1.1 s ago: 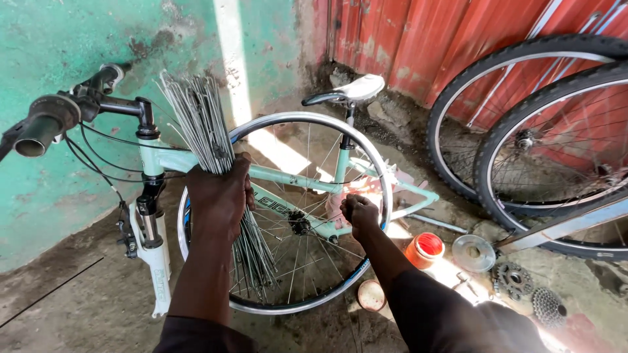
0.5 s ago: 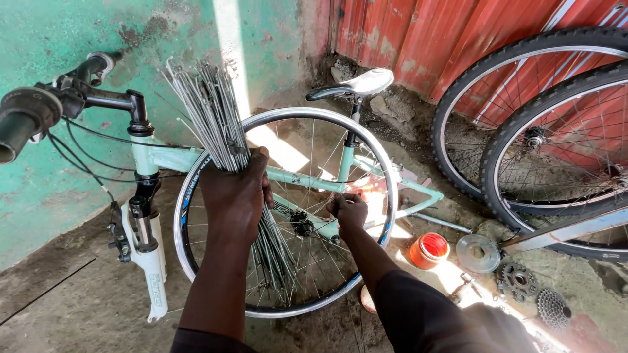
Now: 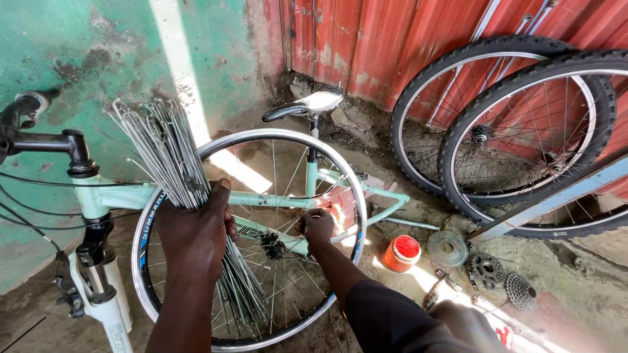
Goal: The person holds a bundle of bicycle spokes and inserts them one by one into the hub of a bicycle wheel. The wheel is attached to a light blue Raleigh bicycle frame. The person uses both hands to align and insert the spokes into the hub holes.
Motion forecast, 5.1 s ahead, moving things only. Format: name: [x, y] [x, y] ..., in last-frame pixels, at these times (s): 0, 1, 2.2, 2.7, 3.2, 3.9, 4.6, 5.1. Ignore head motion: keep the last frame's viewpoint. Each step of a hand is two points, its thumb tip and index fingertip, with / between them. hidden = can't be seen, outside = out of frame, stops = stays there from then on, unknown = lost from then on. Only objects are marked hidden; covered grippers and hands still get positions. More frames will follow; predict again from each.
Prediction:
bundle of metal spokes: [194, 204] [206, 206] [210, 204] [210, 206] [211, 207] [171, 201] [51, 231] [85, 227]
left hand: [226, 182]/[231, 198] [236, 180]/[241, 200] [239, 181]/[245, 195] [239, 182]/[243, 194] [241, 182]/[245, 194] [197, 178]/[201, 194] [71, 212]/[69, 228] [104, 208]/[92, 230]
right hand: [302, 211]/[306, 214] [302, 210]/[306, 214] [304, 209]/[308, 213] [304, 209]/[308, 214] [304, 210]/[309, 214] [305, 210]/[309, 213] [266, 216]/[266, 220] [231, 247]/[231, 250]

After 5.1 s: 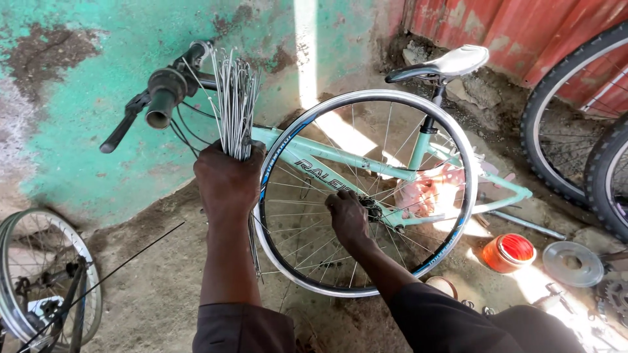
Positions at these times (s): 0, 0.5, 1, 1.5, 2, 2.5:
bundle of metal spokes: [237, 159] [244, 153] [248, 153] [253, 154] stops
left hand: [251, 146]/[241, 162] [259, 140]/[249, 154] [269, 143]/[258, 155] [270, 141]/[258, 158] stops

